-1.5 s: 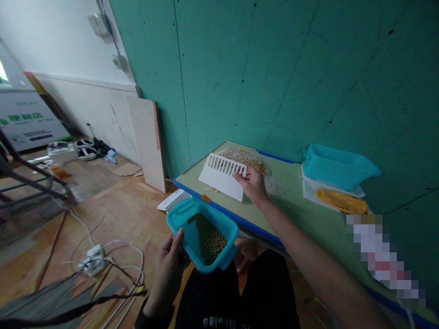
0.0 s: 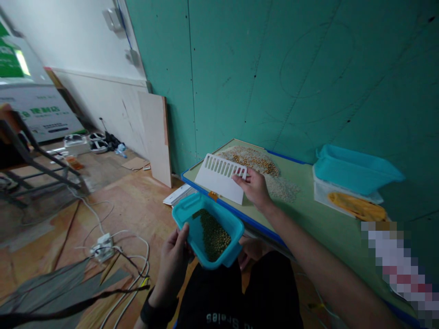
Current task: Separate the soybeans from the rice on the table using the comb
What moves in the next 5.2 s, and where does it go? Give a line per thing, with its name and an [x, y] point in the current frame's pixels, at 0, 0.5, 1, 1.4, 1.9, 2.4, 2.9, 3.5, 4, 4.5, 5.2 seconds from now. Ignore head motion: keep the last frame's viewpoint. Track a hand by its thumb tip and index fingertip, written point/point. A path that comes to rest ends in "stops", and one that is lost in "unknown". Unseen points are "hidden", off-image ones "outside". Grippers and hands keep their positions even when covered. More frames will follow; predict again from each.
white slotted plastic comb: [221, 178] [218, 181] [237, 171] [222, 179] [237, 167] [238, 172] [234, 171] [232, 174] [230, 175] [226, 177] [225, 178]
teal plastic container with soybeans: [208, 230] [208, 230] [219, 239] [220, 239] [221, 240] [217, 237] [215, 236] [215, 236] [214, 235] stops
left hand: [189, 226]/[189, 238] [190, 226]/[188, 239] [199, 230]/[197, 246] [202, 231]/[199, 246] [202, 231]/[199, 247] [198, 229]/[194, 245] [197, 229]/[193, 245] [196, 228]/[192, 245] [195, 228]/[192, 245] [193, 228]/[189, 242] [193, 227]/[189, 242]
right hand: [231, 176]/[235, 174] [230, 179]/[233, 175] [248, 168]/[250, 166] [234, 178]/[236, 175] [248, 167]/[251, 166] [249, 169]/[251, 168] [246, 169]/[248, 168] [242, 170]/[246, 170] [240, 172]/[243, 170] [237, 174]/[240, 172] [237, 176]/[240, 173]

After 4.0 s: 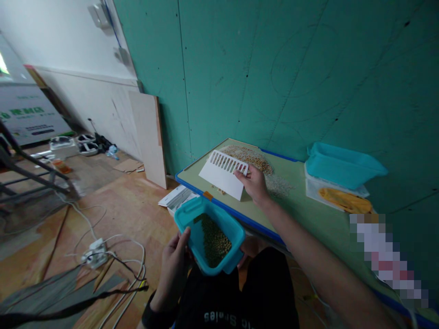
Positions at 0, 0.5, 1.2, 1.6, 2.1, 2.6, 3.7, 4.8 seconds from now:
white slotted plastic comb: [224, 175] [220, 177] [219, 177] [219, 178] [219, 178] [217, 181] [274, 200] [242, 192]
teal plastic container with soybeans: [209, 235] [206, 234] [206, 233] [207, 233] [208, 234] [207, 228] [221, 237] [211, 232]
left hand: [190, 229]/[187, 245] [188, 228]/[185, 243] [187, 228]/[185, 243] [187, 228]/[186, 242] [189, 228]/[187, 244] [189, 222]/[187, 239] [204, 228]/[204, 241] [194, 227]/[194, 240]
right hand: [234, 171]/[237, 169] [231, 173]/[234, 171] [231, 175]/[234, 172] [229, 176]/[233, 174] [229, 177]/[233, 174] [227, 182]/[230, 177] [290, 208]/[291, 206] [256, 205]/[256, 200]

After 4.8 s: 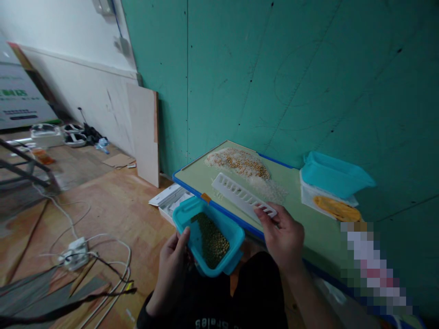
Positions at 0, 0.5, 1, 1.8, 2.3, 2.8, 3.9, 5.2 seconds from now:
white slotted plastic comb: [243, 196] [197, 182] [215, 164] [243, 174] [244, 173] [240, 176] [231, 180] [274, 204]
teal plastic container with soybeans: [209, 236] [208, 240] [209, 240] [212, 242] [212, 243] [212, 243] [213, 242] [218, 245]
left hand: [191, 230]/[190, 244] [191, 233]/[187, 249] [190, 233]/[187, 250] [195, 234]/[191, 250] [195, 234]/[190, 250] [195, 234]/[190, 250] [196, 235]/[191, 251] [199, 236]/[195, 253]
right hand: [257, 210]/[257, 206] [212, 195]/[206, 192] [231, 178]/[227, 174] [255, 172]/[257, 169] [256, 171]/[258, 170] [252, 174]/[254, 171] [243, 177]/[244, 173] [291, 205]/[292, 201]

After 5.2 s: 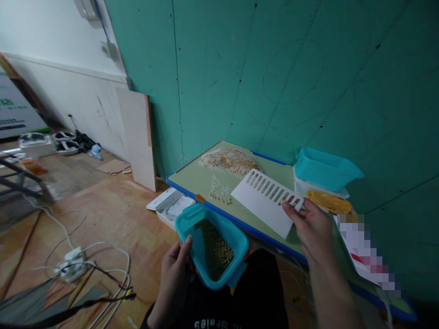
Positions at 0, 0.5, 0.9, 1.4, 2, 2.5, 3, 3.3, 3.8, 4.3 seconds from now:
white slotted plastic comb: [266, 201] [258, 205] [251, 204] [246, 198] [230, 192] [227, 192] [228, 192] [226, 192] [225, 194] [222, 198]
teal plastic container with soybeans: [212, 245] [211, 243] [210, 241] [211, 240] [206, 237] stops
left hand: [193, 238]/[190, 254] [192, 236]/[190, 253] [191, 233]/[189, 250] [191, 231]/[191, 247] [187, 231]/[186, 245] stops
right hand: [281, 201]/[283, 197] [274, 205]/[276, 199] [267, 205]/[269, 201] [262, 204]/[264, 201] [244, 194]/[245, 191] [240, 194]/[241, 191] [241, 194]/[243, 191] [240, 194]/[241, 191] [238, 196]/[240, 194] [236, 203]/[236, 200]

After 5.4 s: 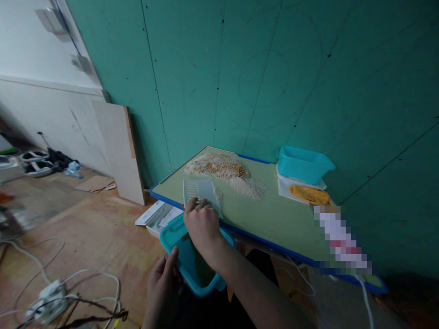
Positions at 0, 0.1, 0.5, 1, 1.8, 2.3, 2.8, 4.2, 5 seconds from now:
white slotted plastic comb: [200, 193] [207, 194] [224, 191] [244, 187] [233, 177] [230, 173] [235, 175] [232, 178] [225, 174]
teal plastic container with soybeans: [194, 256] [194, 255] [197, 253] [196, 254] [192, 251] [190, 251] [190, 251] [190, 251] [180, 248]
pile of mixed soybeans and rice: [223, 169] [223, 169] [223, 169] [223, 169] [212, 165] [207, 166] [204, 167] [204, 167] [198, 167]
left hand: [180, 247]/[177, 268] [182, 248]/[178, 267] [185, 250]/[178, 265] [183, 250]/[176, 266] [176, 248]/[172, 264] [173, 247]/[173, 262] [173, 247]/[172, 265] [171, 247]/[170, 264] [161, 246]/[160, 263]
right hand: [194, 209]/[196, 199] [205, 210]/[203, 201] [238, 208]/[230, 200] [257, 196]/[253, 192] [239, 183]/[239, 187] [235, 175]/[236, 179] [244, 181]/[245, 184] [237, 178]/[239, 182] [232, 174]/[233, 171]

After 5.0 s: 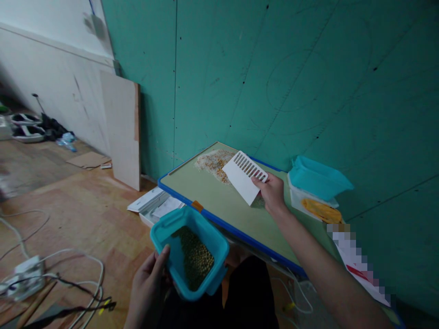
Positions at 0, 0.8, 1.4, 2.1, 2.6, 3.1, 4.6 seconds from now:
white slotted plastic comb: [244, 176] [235, 169] [226, 169] [218, 169] [219, 172] [221, 176] [207, 186]
teal plastic container with soybeans: [190, 251] [189, 251] [189, 251] [187, 248] [179, 242] [174, 233] [185, 236]
pile of mixed soybeans and rice: [217, 164] [218, 172] [220, 179] [229, 168] stops
left hand: [172, 247]/[166, 265] [171, 247]/[164, 267] [171, 245]/[164, 264] [167, 244]/[161, 264] [158, 240]/[153, 260] [153, 235]/[151, 249] [163, 233]/[160, 252]
right hand: [253, 178]/[253, 175] [244, 170]/[245, 168] [235, 170]/[236, 168] [227, 171]/[228, 168] [229, 175]/[229, 171] [231, 178]/[230, 174] [219, 189]/[215, 185]

